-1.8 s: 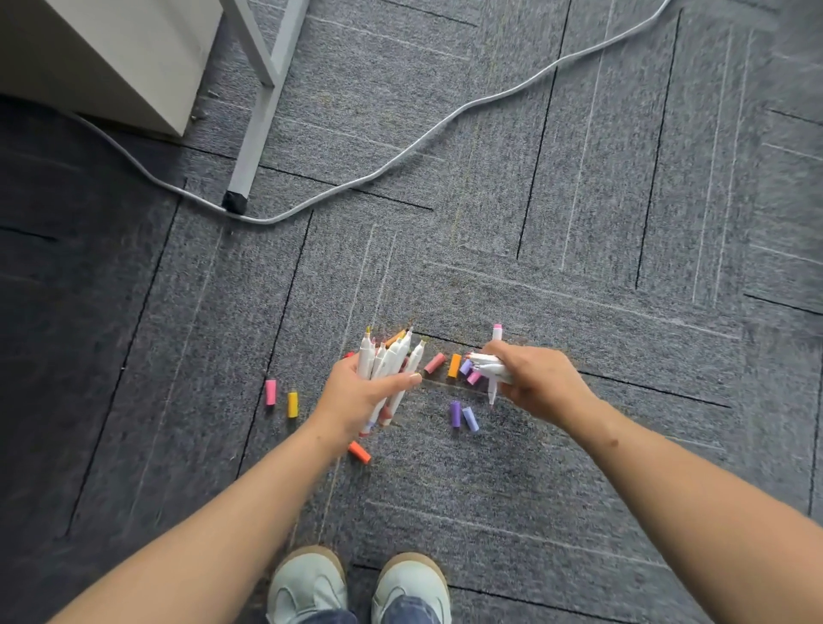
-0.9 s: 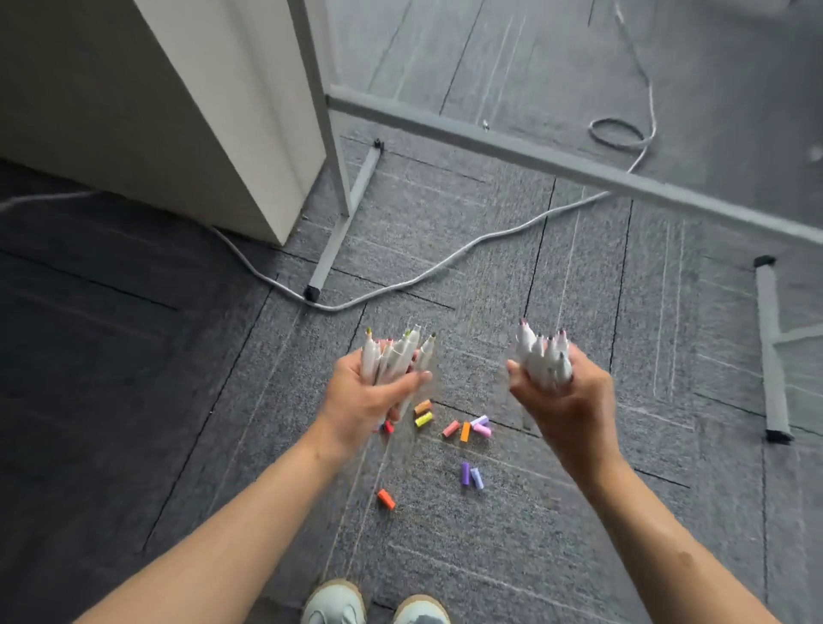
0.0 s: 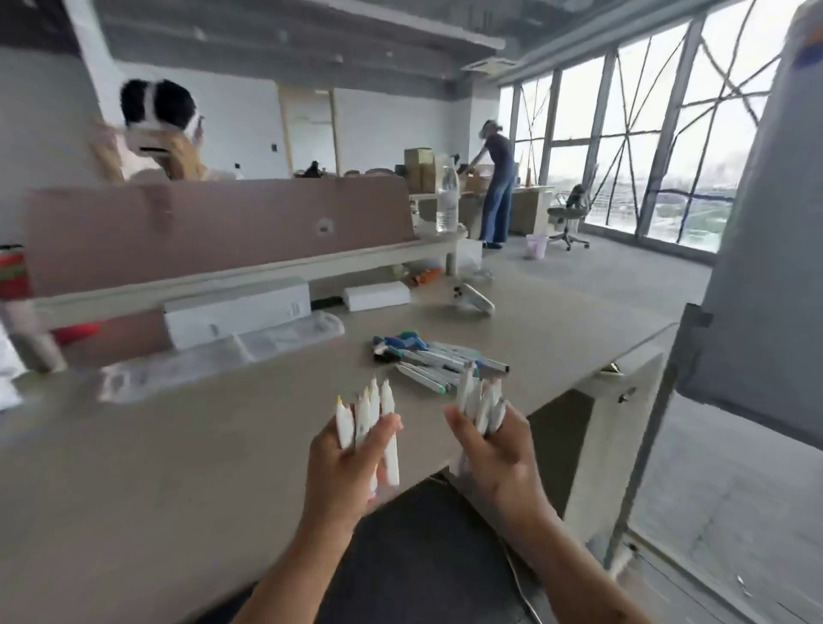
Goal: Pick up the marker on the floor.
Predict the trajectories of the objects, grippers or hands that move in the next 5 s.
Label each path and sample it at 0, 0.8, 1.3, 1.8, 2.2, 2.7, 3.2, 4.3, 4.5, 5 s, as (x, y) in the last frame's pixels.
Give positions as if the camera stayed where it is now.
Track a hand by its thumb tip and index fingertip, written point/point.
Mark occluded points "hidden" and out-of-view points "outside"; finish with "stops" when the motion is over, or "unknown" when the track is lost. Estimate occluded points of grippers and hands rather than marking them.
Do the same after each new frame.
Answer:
bunch of white markers (yellow and pink ends): (368, 425) (161, 452) (145, 463) (154, 490) (162, 492) (162, 492) (162, 492) hidden hidden hidden
bunch of white markers (purple and orange ends): (478, 405) (250, 416) (245, 451) (245, 457) (245, 457) (245, 457) (245, 457) hidden hidden hidden
left hand: (396, 413)/(390, 429) (207, 436)/(151, 436) (174, 449)/(88, 434) (122, 479)/(136, 468) (116, 474)/(122, 443) (175, 466)/(175, 465) (519, 527)/(519, 493) outside outside outside
right hand: (448, 405)/(475, 435) (221, 435)/(249, 442) (226, 440)/(258, 412) (262, 442)/(255, 442) (280, 459)/(264, 444) (295, 450)/(275, 452) (596, 562)/(584, 536) outside outside outside

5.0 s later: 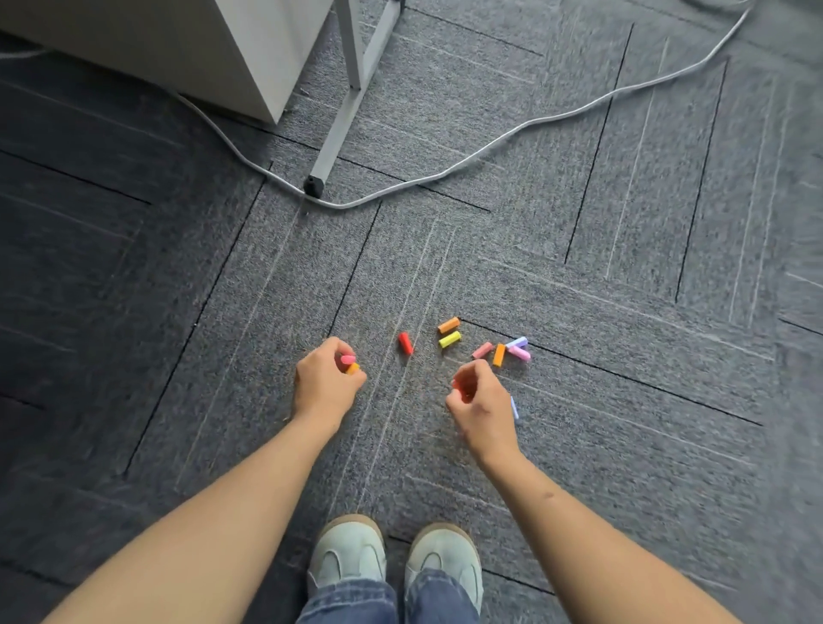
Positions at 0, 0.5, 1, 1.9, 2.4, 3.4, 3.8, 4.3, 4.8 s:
golden yellow marker cap: (354, 369) (415, 378) hidden hidden hidden hidden hidden hidden hidden
red-orange marker cap: (457, 385) hidden hidden (522, 405) (511, 408) hidden hidden hidden hidden
red marker cap: (405, 344) (405, 344) (404, 339) (444, 382) (431, 377) (447, 353) (452, 344) (445, 351) (438, 359)
purple marker cap: (497, 400) (497, 400) (496, 398) (497, 390) (514, 378) hidden hidden hidden hidden
light orange marker cap: (449, 325) (449, 325) (449, 325) (449, 325) (449, 325) (458, 334) (456, 338) (476, 346) (470, 338)
lemon yellow marker cap: (450, 340) (450, 340) (450, 340) (450, 340) (450, 340) (456, 344) (458, 346) (478, 353) (470, 348)
lavender marker cap: (517, 344) (517, 344) (517, 344) (517, 344) (517, 344) (517, 349) (520, 352) (541, 359) (538, 351)
left hand: (357, 373)/(356, 362) (414, 368)/(419, 358) (420, 339)/(392, 336) (448, 385)/(450, 376) (453, 356)/(454, 362) (462, 340)/(451, 329) (459, 349)/(449, 351) (485, 355)/(473, 346) (472, 352)/(467, 348)
right hand: (454, 392)/(455, 383) (496, 397)/(516, 399) (491, 404)/(501, 404) (493, 395)/(499, 398) (507, 384)/(501, 376) (515, 361)/(520, 349) (515, 364)/(525, 357) (530, 361)/(535, 365) (525, 344)/(522, 348)

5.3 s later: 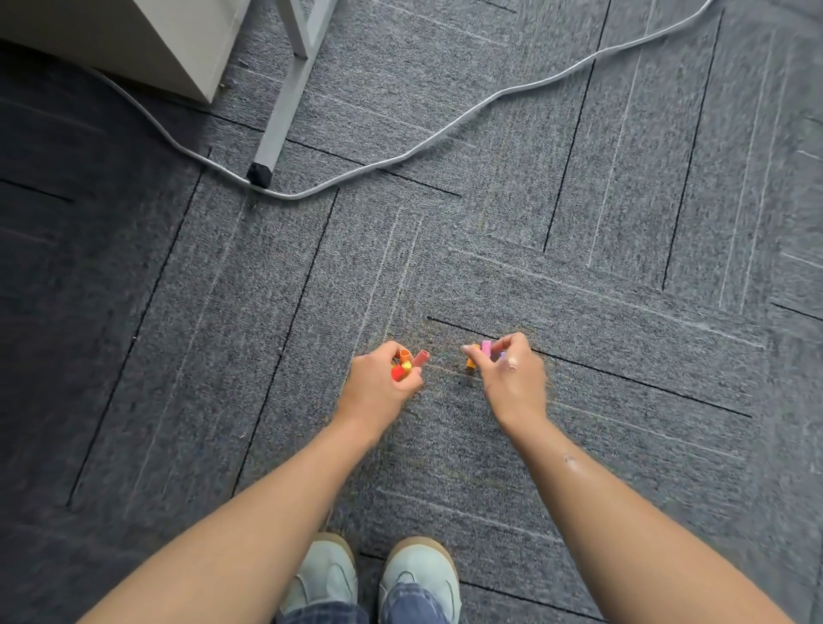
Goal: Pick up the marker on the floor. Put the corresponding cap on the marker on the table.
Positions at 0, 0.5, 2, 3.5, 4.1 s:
red marker cap: (399, 373) (385, 351) hidden hidden hidden
light orange marker cap: (404, 355) (394, 331) hidden hidden hidden
lemon yellow marker cap: (406, 367) (396, 343) hidden hidden hidden
salmon marker cap: (420, 359) (412, 334) hidden hidden hidden
bright orange marker cap: (471, 362) (462, 339) hidden hidden hidden
left hand: (419, 369)/(410, 373) (411, 346)/(404, 345) unknown
right hand: (464, 343)/(490, 350) (456, 342)/(471, 350) unknown

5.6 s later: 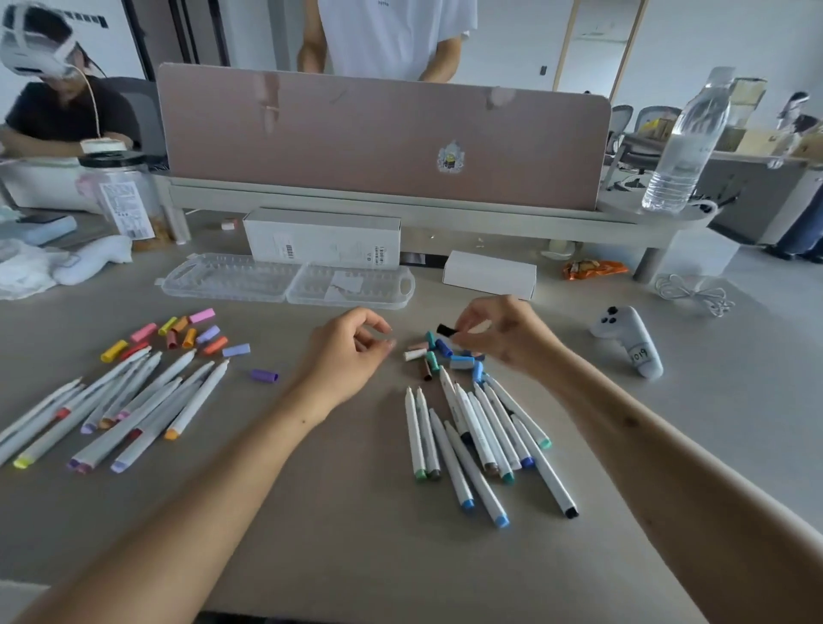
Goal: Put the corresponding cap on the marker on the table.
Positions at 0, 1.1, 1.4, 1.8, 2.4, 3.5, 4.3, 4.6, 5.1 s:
black marker cap: (446, 331) (551, 349) (548, 350) (546, 349) (559, 335) (526, 350) (520, 352) (526, 347) (519, 346)
white marker with black end: (545, 468) (543, 468) (506, 443) (518, 421) (523, 389) (469, 347) (468, 345) (473, 341) (485, 344)
left hand: (392, 340)/(388, 335) (579, 460)/(524, 429) (531, 435)/(513, 417) (524, 427)/(512, 426) (525, 398)/(512, 391) (464, 358)/(476, 345) (464, 359)/(476, 344) (463, 357)/(476, 341) (482, 359)/(491, 343)
right hand: (454, 340)/(459, 336) (561, 358)/(565, 349) (558, 360)/(561, 348) (556, 364)/(559, 346) (565, 352)/(575, 333) (539, 359)/(542, 346) (533, 360)/(539, 346) (538, 356)/(543, 342) (537, 348)/(539, 343)

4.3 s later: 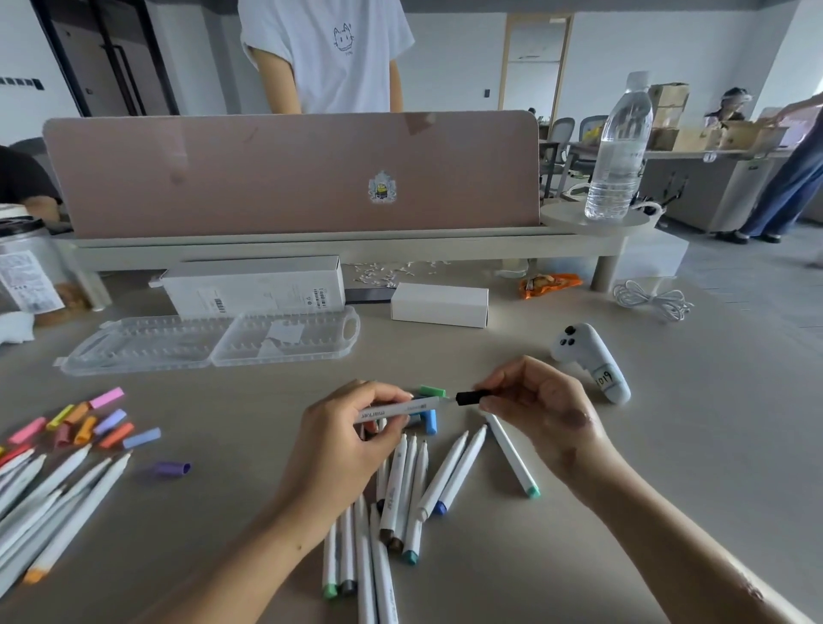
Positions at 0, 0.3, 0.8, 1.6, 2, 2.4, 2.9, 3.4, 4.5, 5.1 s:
black marker cap: (469, 398) (475, 391) (466, 393) (396, 381) (331, 401) (331, 408) stops
white marker with black end: (396, 409) (399, 406) (409, 412) (360, 409) (293, 447) (286, 463) stops
dark brown marker cap: hidden hidden hidden (360, 432) (360, 432) (360, 432) (359, 428) (452, 389) (458, 385) (443, 390)
white marker with dark brown end: (393, 486) (393, 486) (393, 486) (393, 486) (393, 486) (393, 486) (393, 486) (393, 486) (418, 432) (398, 424)
left hand: (403, 418)/(413, 401) (402, 416)/(412, 398) (422, 418)/(428, 399) (379, 404)/(367, 406) (319, 426)/(301, 433) (310, 385)/(293, 388) (304, 383)/(290, 392) (396, 439)/(384, 433) (417, 443)/(413, 452) (402, 419)/(404, 426)
right hand: (484, 407)/(486, 392) (488, 402)/(490, 387) (482, 397)/(485, 389) (485, 384)/(464, 364) (478, 414)/(466, 402) (413, 408)/(402, 401) (348, 439)/(360, 410) (451, 418)/(450, 383) (470, 376)/(475, 380) (457, 383)/(458, 387)

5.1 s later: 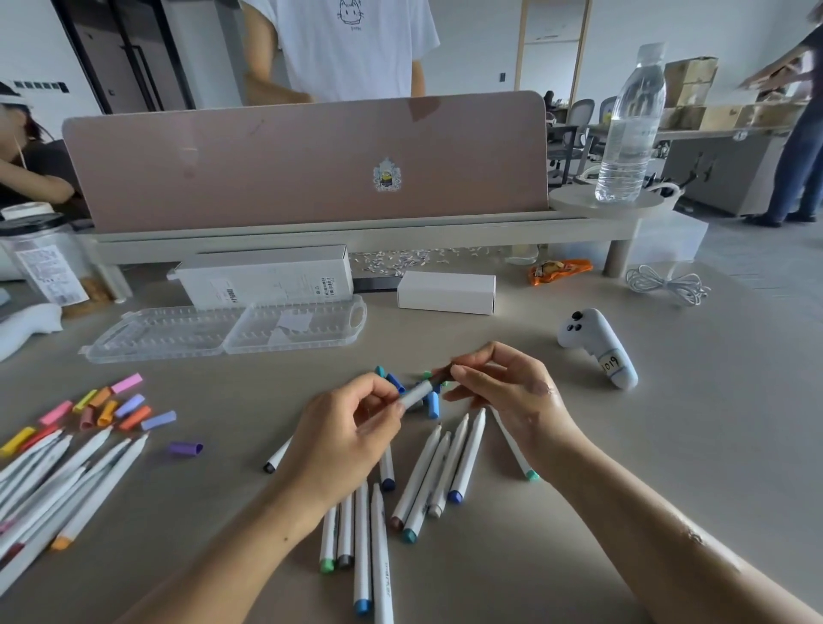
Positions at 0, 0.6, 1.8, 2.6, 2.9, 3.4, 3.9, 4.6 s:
dark brown marker cap: (442, 374) (426, 352) (327, 387) stops
white marker with dark brown end: (396, 407) (376, 379) (292, 431) stops
light brown marker cap: hidden hidden (364, 384) hidden hidden (463, 391) (470, 385) (453, 380)
white marker with light brown end: (417, 477) (417, 477) (417, 477) (417, 477) (415, 479) (433, 454) (420, 423) (404, 402)
left hand: (401, 403)/(403, 409) (386, 379)/(387, 384) (290, 356)/(283, 371) (412, 423)/(401, 405) (436, 456)/(424, 435) (440, 461)/(427, 456) (423, 428)/(429, 418) (407, 402)/(415, 394)
right hand: (456, 367)/(458, 372) (456, 361)/(437, 349) (359, 378)/(355, 370) (451, 378)/(428, 347) (468, 378)/(460, 374) (478, 369)/(470, 374) (484, 362)/(480, 367) (481, 359)/(472, 388)

